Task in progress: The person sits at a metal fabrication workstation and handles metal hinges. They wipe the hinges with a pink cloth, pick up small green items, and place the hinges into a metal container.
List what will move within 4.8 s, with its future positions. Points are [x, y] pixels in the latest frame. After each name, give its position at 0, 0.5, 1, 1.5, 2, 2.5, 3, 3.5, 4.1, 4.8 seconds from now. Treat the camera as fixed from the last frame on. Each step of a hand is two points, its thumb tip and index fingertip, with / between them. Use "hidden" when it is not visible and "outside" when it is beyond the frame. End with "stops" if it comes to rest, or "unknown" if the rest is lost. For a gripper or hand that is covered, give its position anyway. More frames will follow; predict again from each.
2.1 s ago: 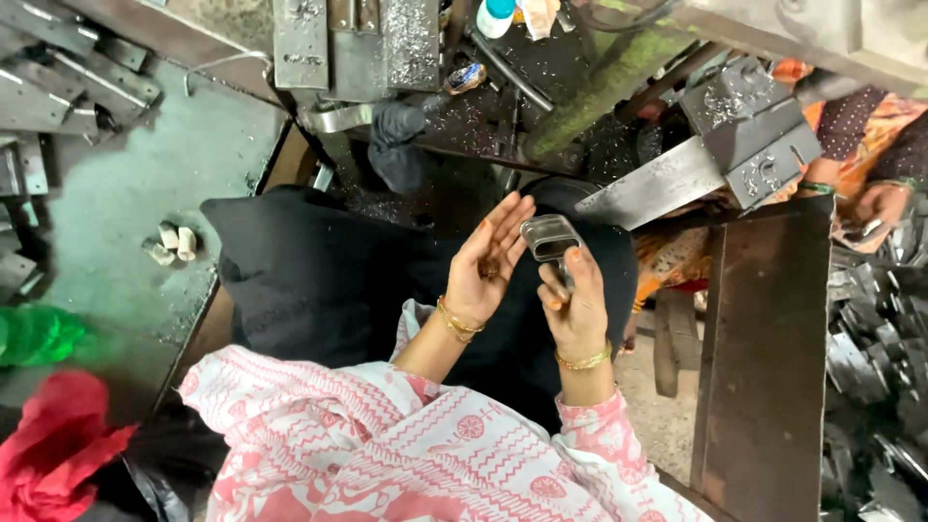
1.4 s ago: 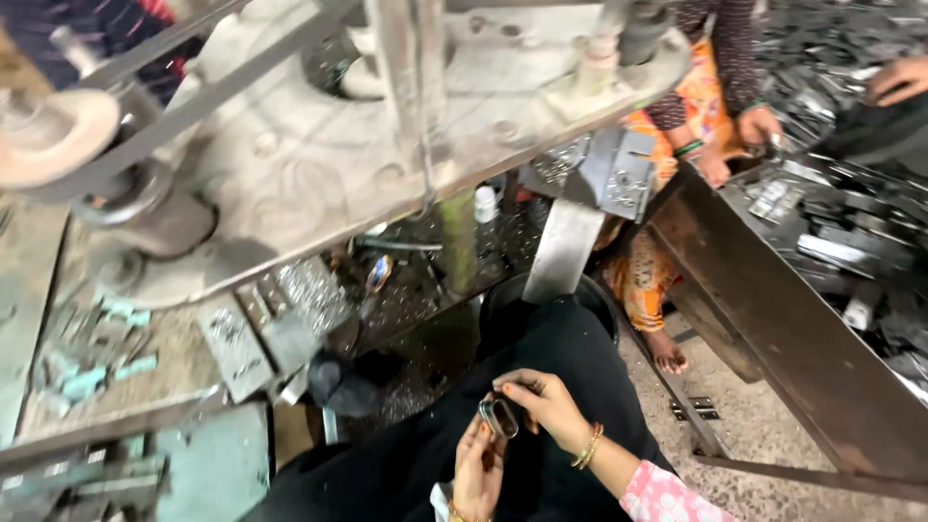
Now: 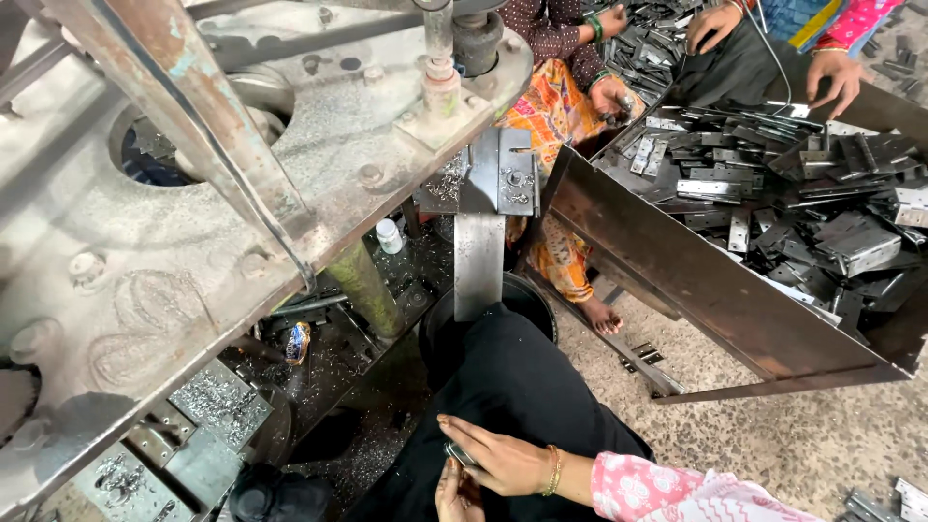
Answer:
small oval steel tin: [460, 457] [452, 460] [448, 466] [446, 451] [462, 438] [456, 449] [462, 454] [465, 454] [469, 455] [468, 473]
oval steel tin lid: [460, 454] [451, 457] [444, 455] [437, 453] [458, 423] [453, 439] hidden hidden [471, 442] hidden
left hand: [452, 456]/[457, 441] [447, 456]/[456, 441] [445, 462]/[455, 446] [432, 464]/[438, 450] [422, 466]/[439, 464] [468, 467]/[466, 454] [472, 463]/[460, 456] [481, 464]/[469, 457] [483, 463]/[473, 455] [487, 463]/[475, 469]
right hand: [469, 472]/[444, 426] [461, 475]/[443, 434] [457, 474]/[435, 439] [457, 476]/[440, 423] [458, 446]/[449, 424] [465, 459]/[448, 441] [453, 464]/[467, 440] [462, 454]/[479, 444] [460, 458]/[470, 438] [469, 464]/[460, 452]

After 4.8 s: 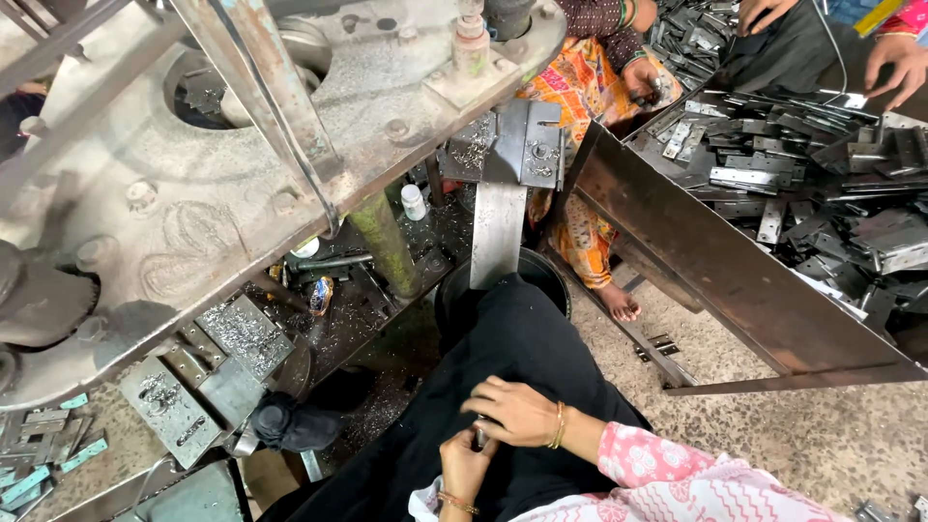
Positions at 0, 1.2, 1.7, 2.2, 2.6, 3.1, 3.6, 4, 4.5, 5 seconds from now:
small oval steel tin: [477, 436] [487, 436] [477, 419] [474, 417] [469, 421] [482, 422] [531, 420] [549, 418] [558, 418] [558, 411]
oval steel tin lid: hidden [491, 430] [508, 392] [509, 391] [511, 381] [538, 370] [562, 377] [569, 377] [575, 356] hidden
small green leaf piece: hidden hidden [480, 401] [478, 401] [473, 403] [487, 405] [536, 407] [548, 401] [550, 378] [542, 368]
left hand: [497, 433]/[485, 438] [505, 431]/[489, 426] [492, 410]/[473, 406] [486, 411]/[468, 396] [483, 409]/[465, 396] [501, 409]/[482, 401] [552, 420]/[532, 412] [569, 420]/[543, 418] [585, 431]/[561, 403] [565, 401]/[537, 376]
right hand: [479, 424]/[472, 412] [485, 411]/[490, 411] [497, 379]/[480, 396] [510, 387]/[479, 389] [515, 378]/[487, 374] [538, 363]/[519, 360] [550, 390]/[542, 391] [558, 395]/[550, 393] [555, 367]/[553, 370] [551, 360]/[546, 362]

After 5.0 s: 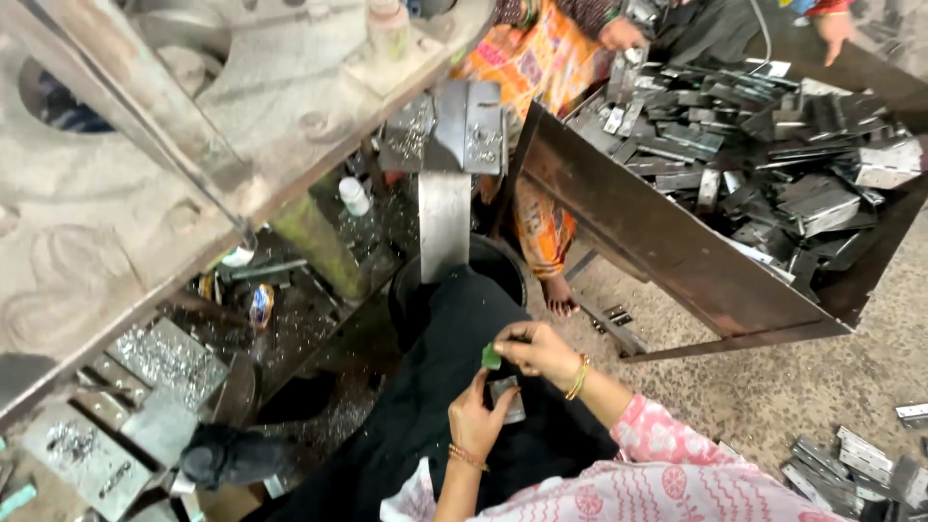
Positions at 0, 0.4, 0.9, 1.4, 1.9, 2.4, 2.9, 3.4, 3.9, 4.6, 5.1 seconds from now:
small green leaf piece: [492, 357] [468, 371] [414, 429] hidden hidden hidden hidden hidden hidden hidden hidden
left hand: [516, 388]/[488, 365] [462, 384]/[460, 373] [413, 408]/[412, 398] [403, 424]/[403, 421] [399, 423]/[408, 421] [404, 423]/[411, 420] [401, 425]/[408, 424] [396, 431]/[403, 430] [372, 448]/[383, 463] [375, 437]/[391, 450] [365, 433]/[386, 448]
right hand: [500, 348]/[496, 350] [476, 361]/[474, 364] [420, 423]/[420, 421] [413, 433]/[414, 425] [409, 431]/[405, 424] [407, 429]/[396, 420] [405, 430]/[395, 423] [401, 442]/[395, 436] [394, 478]/[385, 473] [397, 479]/[382, 470] [389, 478]/[378, 468]

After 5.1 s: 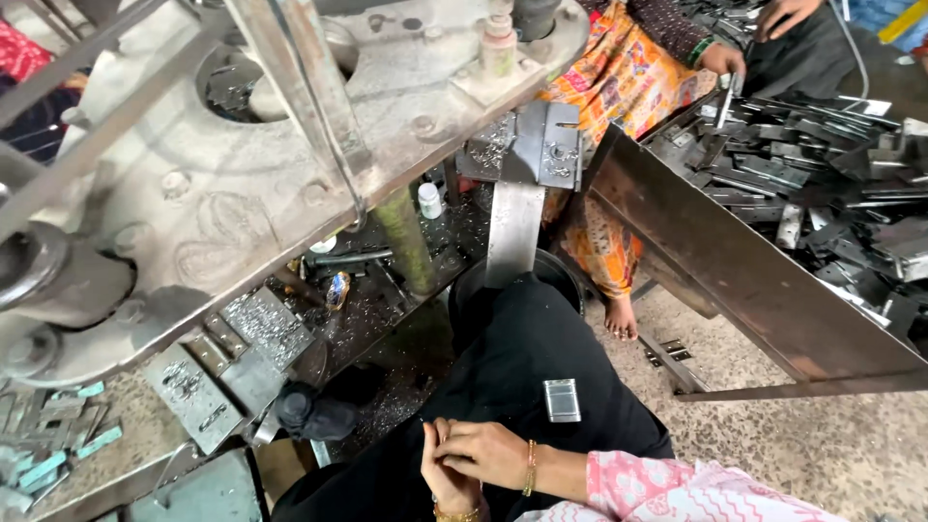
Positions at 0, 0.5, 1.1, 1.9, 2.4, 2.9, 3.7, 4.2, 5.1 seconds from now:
left hand: [426, 424]/[443, 441] [423, 424]/[444, 446] [444, 403]/[450, 394] [461, 374]/[461, 367] [437, 378]/[445, 375] [446, 389]/[448, 386] [453, 414]/[463, 421] [453, 417]/[478, 420] [456, 421]/[474, 428]
right hand: [447, 466]/[437, 456] [459, 414]/[451, 422] [473, 344]/[439, 350] [491, 341]/[447, 337] [469, 359]/[452, 345] [458, 386]/[451, 379] [475, 430]/[473, 424] [470, 436]/[471, 429] [471, 436]/[468, 429]

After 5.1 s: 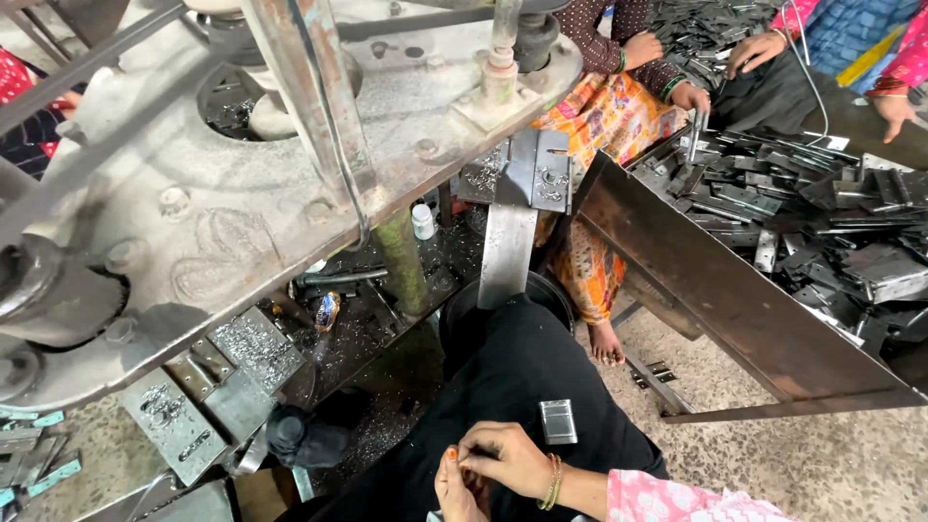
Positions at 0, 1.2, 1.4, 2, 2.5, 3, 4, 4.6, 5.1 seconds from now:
small oval steel tin: [558, 422] [558, 422] [558, 422] [558, 422] [531, 408] [473, 408] [480, 413] stops
oval steel tin lid: hidden hidden hidden hidden [553, 404] [563, 387] [506, 391] [506, 401] [505, 408]
left hand: [449, 447]/[467, 453] [431, 445]/[449, 457] [425, 433]/[443, 454] [499, 404]/[514, 407] [522, 412]/[525, 394] [466, 414]/[464, 396] [480, 418]/[473, 400] stops
right hand: [467, 464]/[464, 456] [457, 483]/[457, 475] [474, 421]/[468, 422] [563, 364]/[557, 357] [542, 412]/[539, 395] [552, 374]/[531, 357] [502, 395]/[496, 380] [501, 404]/[501, 397] [501, 408]/[498, 403]

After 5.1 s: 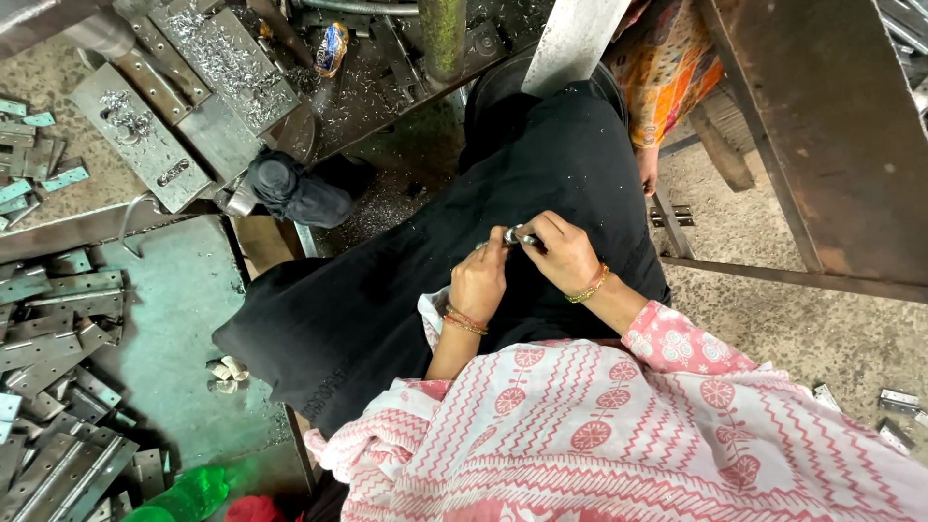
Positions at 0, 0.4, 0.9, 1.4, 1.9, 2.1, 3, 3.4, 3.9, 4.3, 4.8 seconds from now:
small oval steel tin: [510, 238] [505, 238] [496, 229] [453, 216] [442, 214] [445, 213] [492, 219] [496, 226] [496, 230] [500, 232] [474, 217]
oval steel tin lid: [531, 239] [525, 243] [525, 217] [475, 249] [451, 256] [454, 253] [525, 216] [522, 224] [522, 228] [521, 223] [507, 224]
left hand: [504, 248]/[497, 225] [496, 248]/[494, 223] [488, 239]/[482, 219] [444, 220]/[457, 227] [437, 216]/[455, 216] [440, 215]/[455, 213] [485, 231]/[476, 209] [491, 235]/[482, 212] [494, 239]/[487, 215] [498, 243]/[490, 220] [468, 226]/[471, 211]
right hand: [525, 238]/[525, 232] [518, 240]/[516, 233] [527, 219]/[525, 208] [490, 246]/[479, 235] [470, 255]/[451, 243] [474, 250]/[453, 239] [528, 218]/[519, 202] [525, 228]/[516, 218] [522, 233]/[517, 223] [516, 227]/[517, 224] [508, 231]/[500, 219]

